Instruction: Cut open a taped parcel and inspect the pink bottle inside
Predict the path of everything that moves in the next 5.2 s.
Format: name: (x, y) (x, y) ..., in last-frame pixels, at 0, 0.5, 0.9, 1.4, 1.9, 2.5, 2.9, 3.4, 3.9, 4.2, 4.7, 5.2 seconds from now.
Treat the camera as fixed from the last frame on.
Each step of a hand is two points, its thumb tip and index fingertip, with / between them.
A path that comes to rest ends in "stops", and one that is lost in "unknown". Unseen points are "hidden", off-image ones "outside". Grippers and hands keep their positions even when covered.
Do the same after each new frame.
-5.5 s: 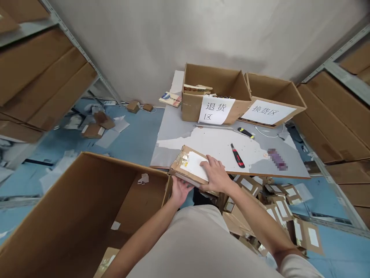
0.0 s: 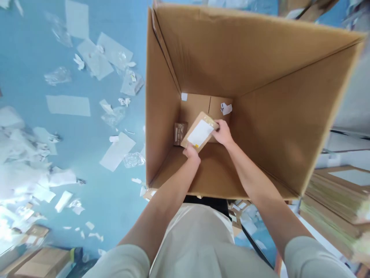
long taped cardboard parcel: (199, 133) outside outside (347, 276) (342, 270) (342, 273) (333, 263) (336, 263) (330, 255) (324, 248) (340, 269) (339, 266)
left hand: (194, 140)/(193, 141) outside/(314, 244) outside (345, 269)/(357, 251) (332, 261)/(349, 247) (331, 263)/(348, 247) (319, 254)/(336, 241) (331, 255)/(324, 239) (333, 244)/(325, 232) (307, 236)/(318, 227) (343, 260)/(337, 245) (351, 256)/(339, 238)
right hand: (212, 131)/(212, 123) outside outside outside outside outside outside/(317, 276) outside/(321, 274) outside/(320, 265) (305, 268)/(310, 262) outside/(327, 277) outside/(327, 273)

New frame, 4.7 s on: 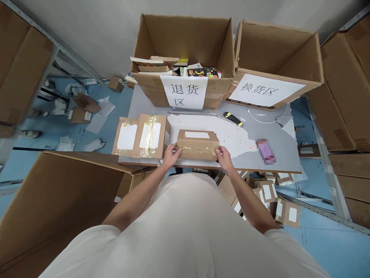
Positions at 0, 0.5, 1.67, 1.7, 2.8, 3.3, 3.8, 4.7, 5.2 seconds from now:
red and black utility knife: (218, 157) (218, 157) (218, 157) (218, 157) (218, 157) (218, 149) (206, 137) (196, 138) (192, 138)
left hand: (181, 150)/(180, 144) (182, 140)/(181, 137) (181, 144)/(180, 142) (180, 144)/(180, 142) (181, 136)/(180, 142) (195, 160)/(194, 149) (191, 150)/(197, 147) stops
right hand: (215, 150)/(214, 147) (218, 141)/(215, 143) (212, 140)/(212, 143) (213, 141)/(212, 143) (218, 138)/(216, 141) (214, 153)/(218, 145) (214, 143)/(205, 133) (203, 140)/(188, 137) (202, 141)/(188, 138)

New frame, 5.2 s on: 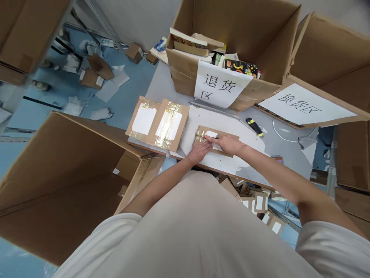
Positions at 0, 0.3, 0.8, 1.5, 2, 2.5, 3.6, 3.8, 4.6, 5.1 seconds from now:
red and black utility knife: (213, 140) (214, 140) (214, 140) (215, 138) (217, 140) (223, 142) (247, 160) (246, 160) (250, 159) (244, 168)
left hand: (207, 150)/(213, 148) (207, 150)/(213, 148) (207, 150)/(213, 148) (207, 150)/(213, 148) (206, 150)/(214, 148) (207, 150)/(213, 148) (213, 155)/(215, 131) (214, 153)/(214, 129) stops
right hand: (222, 145)/(207, 137) (222, 145)/(207, 138) (222, 143)/(207, 137) (224, 144)/(209, 136) (227, 145)/(210, 138) (229, 147)/(213, 140) (245, 165)/(247, 154) (244, 165)/(246, 154) (248, 166)/(247, 153) (243, 176)/(242, 162)

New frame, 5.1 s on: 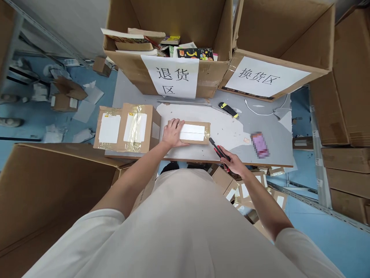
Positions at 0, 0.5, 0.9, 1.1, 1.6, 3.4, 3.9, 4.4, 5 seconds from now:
red and black utility knife: (220, 152) (209, 140) (211, 141) (211, 155) (213, 148) (220, 140) (222, 153) (213, 139) (216, 136)
left hand: (189, 144)/(184, 122) (189, 141)/(180, 129) (184, 144)/(181, 134) (185, 126)/(182, 115) (178, 124)/(177, 117) (192, 145)/(188, 121) (192, 144)/(188, 121) (174, 143)/(169, 136) (173, 137)/(173, 136)
right hand: (220, 160)/(219, 147) (209, 139)/(209, 134) (209, 143)/(210, 139) (209, 155)/(208, 154) (211, 147)/(213, 145) (220, 147)/(218, 136) (223, 157)/(224, 146) (207, 143)/(213, 140) (210, 139)/(214, 139)

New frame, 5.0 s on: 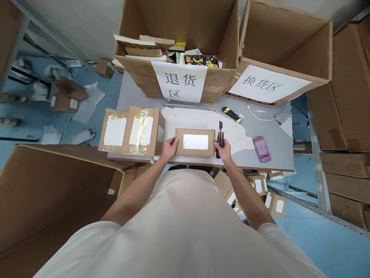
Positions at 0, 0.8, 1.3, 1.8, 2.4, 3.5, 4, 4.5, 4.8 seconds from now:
long taped cardboard parcel: (195, 142) (197, 143) (198, 135) stops
red and black utility knife: (220, 140) (224, 136) (221, 128) (198, 137) (214, 138) (228, 147) (227, 146) (227, 155) (229, 159)
left hand: (178, 140)/(177, 139) (179, 139)/(178, 141) (190, 148)/(194, 142) (188, 148)/(193, 144) (187, 147)/(193, 144) (195, 149)/(193, 126) (196, 146)/(192, 126) stops
right hand: (215, 143)/(218, 143) (216, 140)/(222, 142) (217, 132)/(221, 133) (202, 140)/(189, 135) (220, 143)/(206, 138) (229, 153)/(228, 143) (231, 152)/(228, 142) (229, 160)/(228, 151) (231, 163)/(231, 153)

